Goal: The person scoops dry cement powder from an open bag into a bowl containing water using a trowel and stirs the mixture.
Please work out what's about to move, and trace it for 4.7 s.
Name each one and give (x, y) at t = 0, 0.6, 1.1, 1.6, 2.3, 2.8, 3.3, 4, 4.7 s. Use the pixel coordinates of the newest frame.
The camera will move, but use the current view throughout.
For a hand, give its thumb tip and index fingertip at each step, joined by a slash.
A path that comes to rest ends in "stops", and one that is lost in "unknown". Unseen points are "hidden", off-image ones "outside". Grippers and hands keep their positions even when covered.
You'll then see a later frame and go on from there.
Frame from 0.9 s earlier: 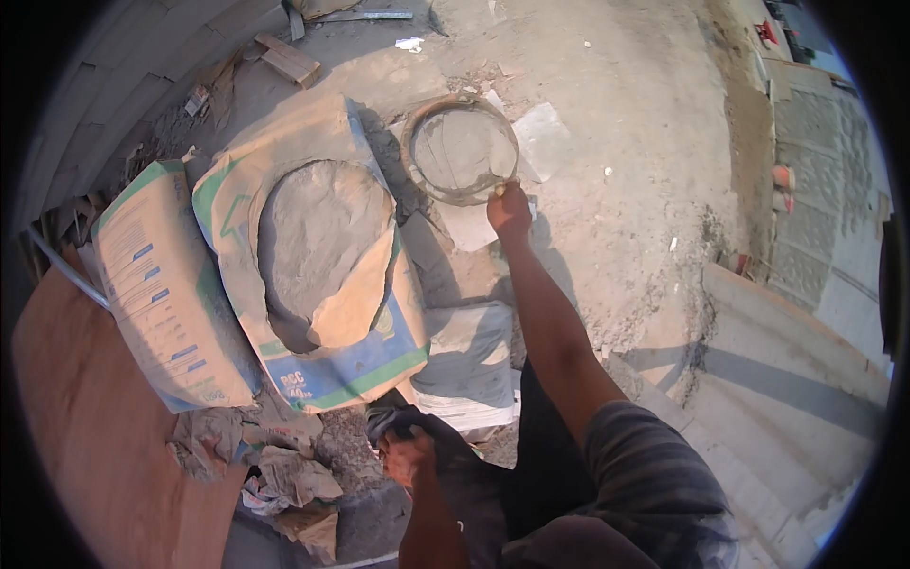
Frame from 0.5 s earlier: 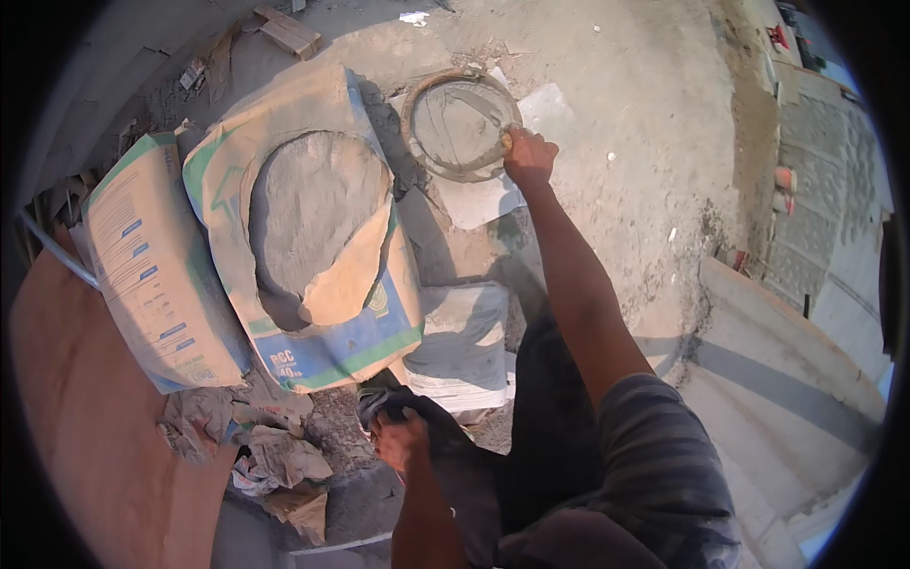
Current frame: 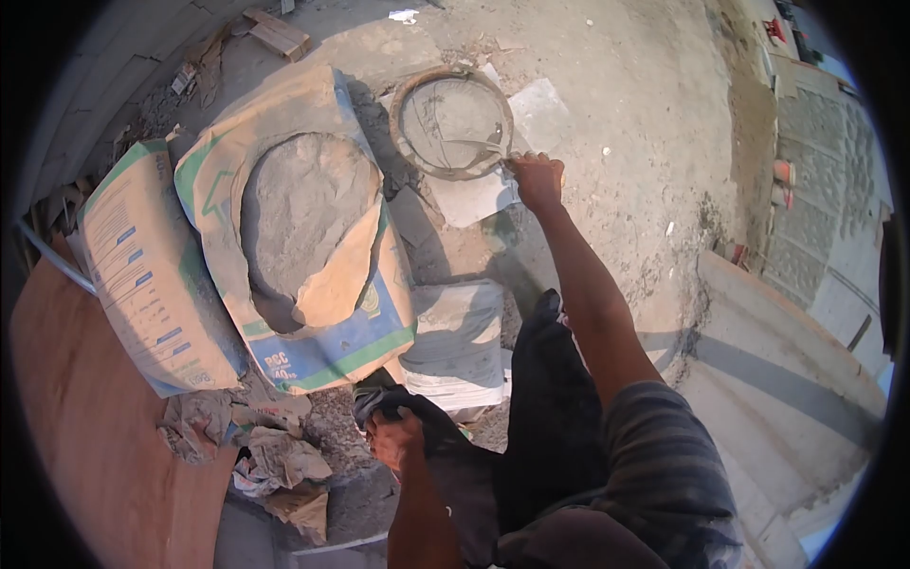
metal trowel with wooden handle: (488, 147) (519, 148) (358, 169) (310, 287) (252, 219) (371, 216) (486, 152) (506, 150) (512, 152)
left hand: (403, 410)/(378, 412) (401, 412)/(377, 414) (395, 415)/(370, 416) (386, 421)/(364, 421) (386, 420)/(364, 421) (395, 416)/(369, 416) stops
right hand: (522, 173)/(513, 162) (528, 187)/(535, 176) (382, 206)/(388, 189) (328, 276)/(336, 264) (257, 229)/(264, 215) (400, 244)/(407, 229) (491, 180)/(496, 181) (524, 169)/(522, 158) (511, 201)/(522, 190)

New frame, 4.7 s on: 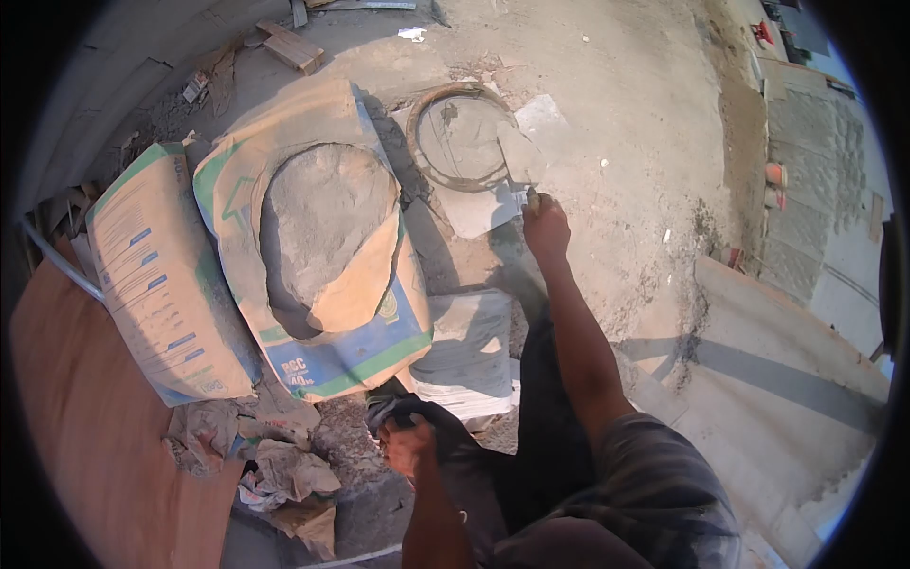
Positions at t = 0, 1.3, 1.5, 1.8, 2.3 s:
metal trowel with wooden handle: (523, 164) (363, 201) (331, 181) (295, 191) (268, 210)
right hand: (523, 210)/(532, 199) (380, 219)/(387, 215) (341, 204)/(351, 201) (295, 217)/(305, 210) (272, 229)/(279, 222)

